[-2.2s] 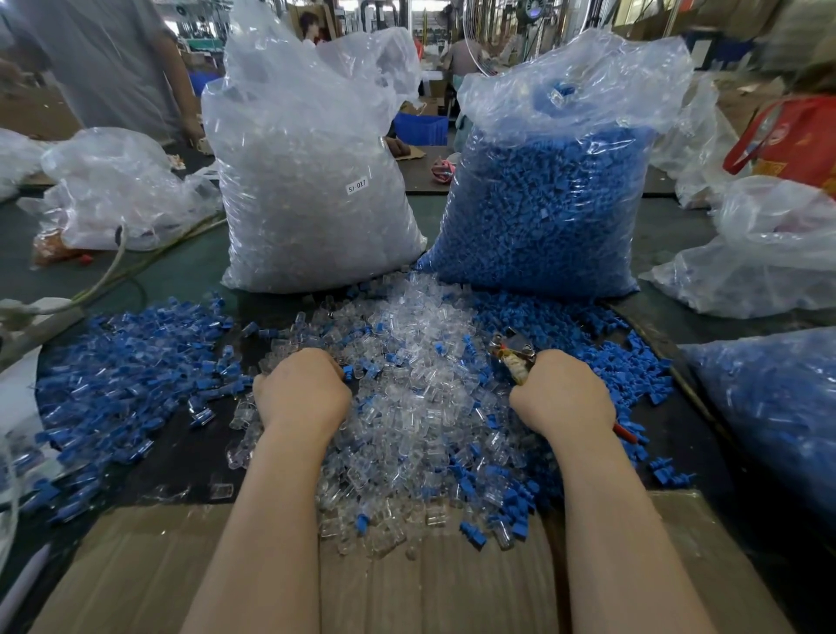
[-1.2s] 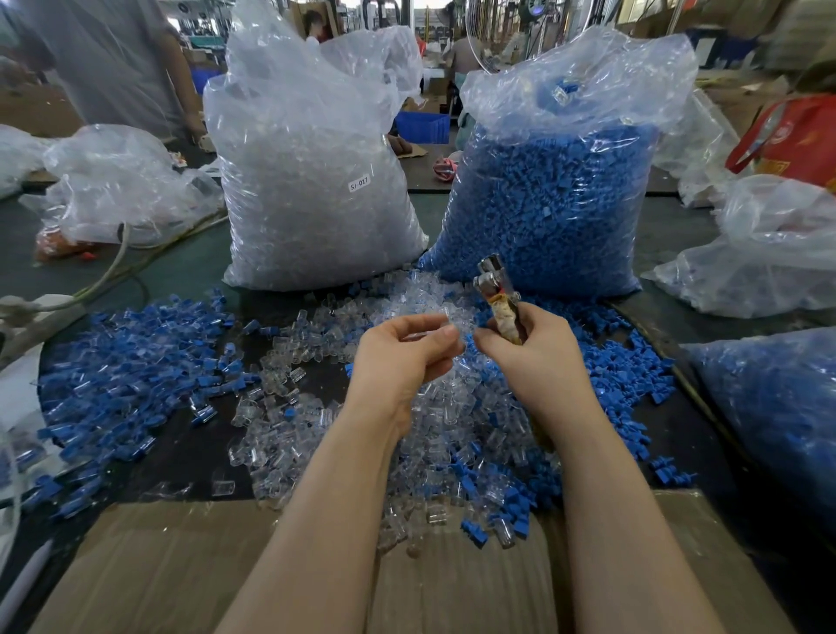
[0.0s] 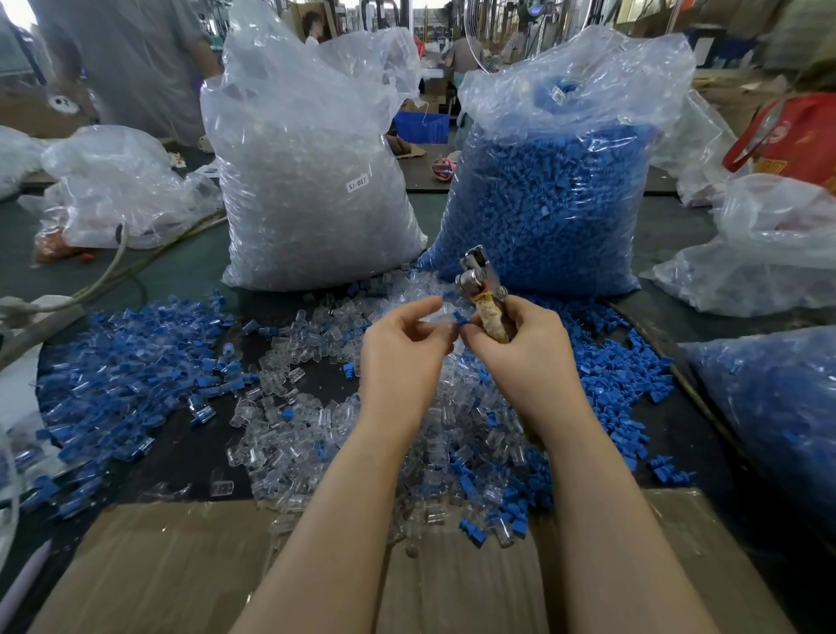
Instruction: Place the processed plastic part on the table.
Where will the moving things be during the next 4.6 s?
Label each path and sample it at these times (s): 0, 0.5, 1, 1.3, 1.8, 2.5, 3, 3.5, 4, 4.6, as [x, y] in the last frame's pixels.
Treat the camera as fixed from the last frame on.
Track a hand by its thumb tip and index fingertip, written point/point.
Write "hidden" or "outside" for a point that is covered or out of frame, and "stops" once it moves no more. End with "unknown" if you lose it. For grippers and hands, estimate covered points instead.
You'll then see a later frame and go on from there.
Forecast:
pliers with taped yellow handle: [486, 302] [484, 307] [488, 305] [484, 304] [476, 327] [468, 333] [487, 335] [509, 346] [513, 348] [512, 360]
small clear plastic part with blue insert: [453, 320] [454, 324] [460, 326] [459, 324] [432, 304] [434, 307] [310, 297] hidden hidden hidden
left hand: [451, 320]/[443, 299] [452, 324]/[450, 306] [454, 329]/[461, 309] [460, 324]/[456, 314] [432, 311]/[430, 303] [431, 311]/[432, 304] [319, 308]/[319, 303] [185, 385]/[191, 354] [283, 377]/[283, 362] [345, 375]/[344, 351]
right hand: [464, 327]/[473, 336] [464, 333]/[475, 341] [468, 337]/[476, 347] [465, 335]/[465, 338] [461, 354]/[467, 355] [462, 352]/[466, 360] [482, 350]/[493, 359] [516, 377]/[525, 375] [521, 379]/[534, 374] [519, 385]/[534, 383]

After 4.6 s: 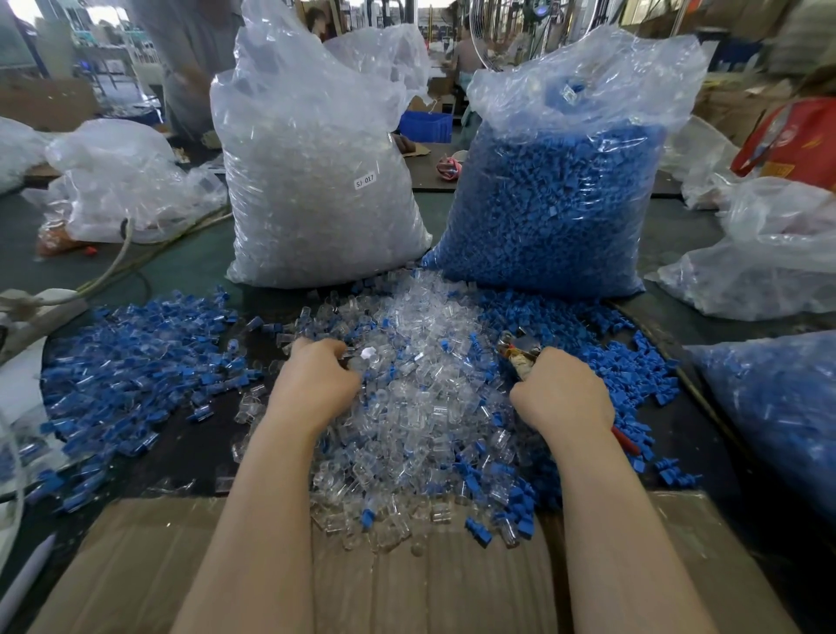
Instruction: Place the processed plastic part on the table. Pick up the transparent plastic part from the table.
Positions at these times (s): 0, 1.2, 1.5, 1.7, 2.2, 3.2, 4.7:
pliers with taped yellow handle: [519, 359] [525, 360] [526, 348] [527, 345] [517, 363] [523, 347] [498, 300]
small clear plastic part with blue insert: hidden [379, 364] [384, 363] [385, 357] [392, 346] [443, 336] [457, 323]
left hand: [350, 373]/[350, 349] [372, 355]/[376, 353] [374, 345]/[379, 347] [378, 338]/[379, 342] [385, 342]/[390, 342] [439, 334]/[435, 334] [455, 333]/[451, 328]
right hand: [525, 385]/[541, 383] [527, 384]/[542, 383] [528, 369]/[541, 373] [529, 371]/[541, 377] [524, 387]/[539, 386] [525, 371]/[543, 378] [459, 316]/[470, 318]

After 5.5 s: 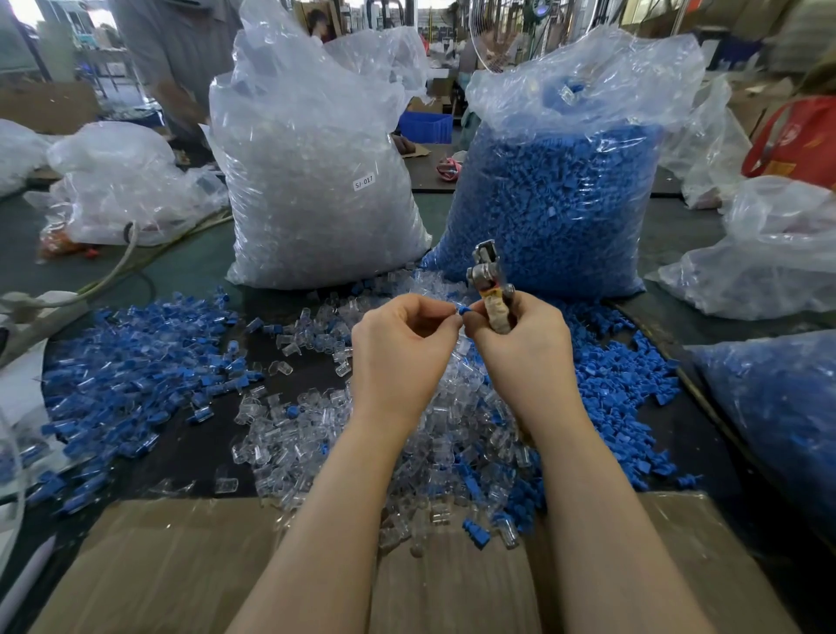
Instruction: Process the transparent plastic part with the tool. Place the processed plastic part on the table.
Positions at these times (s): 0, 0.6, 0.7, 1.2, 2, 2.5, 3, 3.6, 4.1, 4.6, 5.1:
pliers with taped yellow handle: [492, 295] [487, 322] [483, 325] [475, 329] [468, 328] [467, 332] [467, 334] [476, 329] [473, 334] [458, 333] [491, 315]
small clear plastic part with blue insert: [460, 310] [439, 303] [439, 302] [440, 306] [430, 298] [434, 301] [437, 303] [301, 291] [249, 323] hidden hidden
left hand: [459, 315]/[460, 310] [434, 308]/[432, 307] [432, 306]/[430, 303] [432, 306]/[433, 303] [424, 302]/[424, 299] [429, 306]/[429, 303] [432, 309]/[430, 305] [305, 302]/[303, 301] [235, 330]/[238, 323] [461, 316]/[458, 332] [353, 321]/[333, 316]
right hand: [466, 313]/[473, 321] [466, 344]/[467, 347] [462, 347]/[465, 351] [467, 354]/[457, 355] [459, 360]/[457, 351] [462, 358]/[457, 353] [463, 357]/[457, 361] [475, 347]/[483, 354] [470, 350]/[482, 355] [453, 355]/[464, 340] [505, 355]/[524, 337]

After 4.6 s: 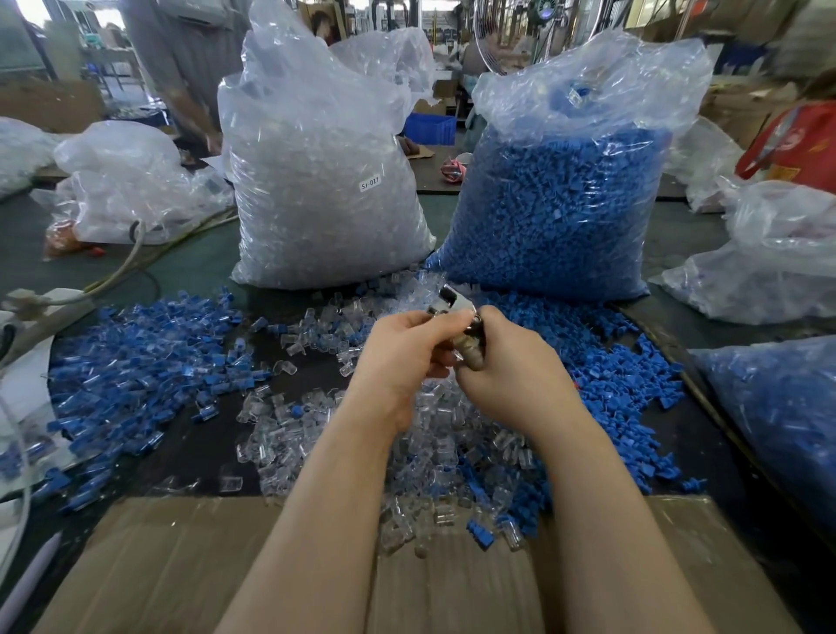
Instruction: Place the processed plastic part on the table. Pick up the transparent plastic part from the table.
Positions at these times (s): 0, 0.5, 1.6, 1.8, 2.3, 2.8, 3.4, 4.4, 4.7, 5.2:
pliers with taped yellow handle: [465, 335] [497, 317] [501, 328] [504, 321] [502, 314] [494, 293] [498, 277] [513, 271] [495, 275] [482, 292]
small clear plastic part with blue insert: hidden hidden hidden hidden [384, 362] [411, 339] [460, 321] [474, 308] [472, 307] [440, 303]
left hand: [468, 317]/[465, 333] [360, 321]/[339, 316] [322, 375]/[339, 369] [344, 349]/[352, 349] [379, 352]/[379, 361] [407, 339]/[407, 325] [455, 325]/[453, 315] [473, 319]/[466, 312] [470, 318]/[468, 309] [437, 309]/[438, 304]
right hand: [460, 357]/[471, 341] [511, 357]/[530, 339] [510, 365]/[521, 374] [503, 353]/[517, 371] [498, 350]/[501, 353] [487, 347]/[483, 340] [467, 319]/[472, 321] [483, 308]/[486, 319] [480, 310]/[481, 322] [473, 340]/[476, 337]

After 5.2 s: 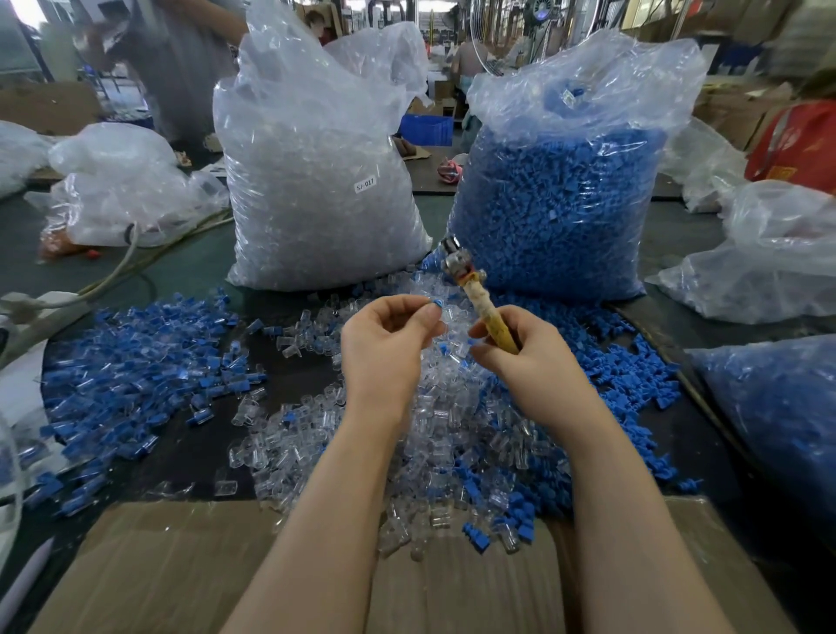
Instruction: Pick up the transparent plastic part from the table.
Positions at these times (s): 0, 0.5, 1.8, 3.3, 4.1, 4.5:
pliers with taped yellow handle: [477, 293] [466, 325] [457, 332] [520, 348] [510, 350] [510, 349]
small clear plastic part with blue insert: [435, 305] [416, 295] [412, 298] hidden hidden hidden
left hand: [433, 310]/[433, 306] [408, 300]/[412, 297] [404, 304]/[410, 301] [326, 369]/[318, 337] [386, 360]/[405, 345] [376, 372]/[385, 359]
right hand: [468, 341]/[471, 338] [469, 381]/[473, 362] [476, 385]/[466, 368] [537, 384]/[554, 381] [525, 383]/[537, 381] [525, 381]/[533, 384]

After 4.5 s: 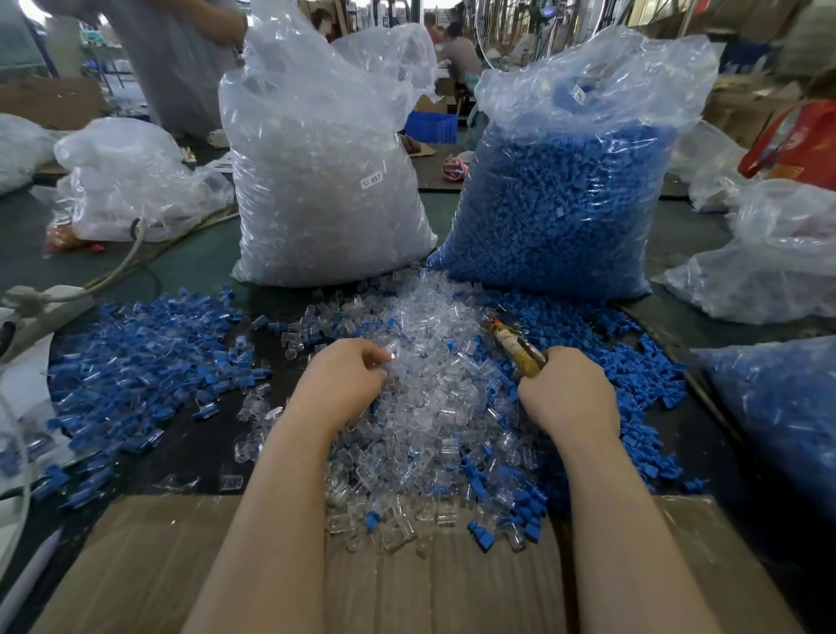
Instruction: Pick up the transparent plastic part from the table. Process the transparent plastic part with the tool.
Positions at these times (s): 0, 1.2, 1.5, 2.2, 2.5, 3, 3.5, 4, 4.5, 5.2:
pliers with taped yellow handle: [516, 346] [519, 291] [514, 280] [480, 283] [508, 272] [497, 274] [483, 274] [481, 326] [473, 328] [474, 333]
small clear plastic part with blue insert: [389, 359] [451, 339] [470, 324] [457, 320] [461, 313] [465, 308] [461, 307] [435, 302] stops
left hand: [382, 368]/[391, 356] [445, 325]/[439, 326] [469, 331]/[456, 325] [449, 317]/[442, 311] [452, 316]/[446, 310] [463, 317]/[460, 315] [459, 312]/[453, 312] [429, 306]/[427, 303] stops
right hand: [531, 379]/[539, 382] [489, 325]/[501, 334] [477, 314]/[478, 326] [454, 329]/[459, 321] [469, 312]/[477, 316] [472, 310]/[480, 318] [470, 317]/[467, 319] [484, 381]/[487, 366] [488, 380]/[487, 359] [496, 382]/[486, 370]

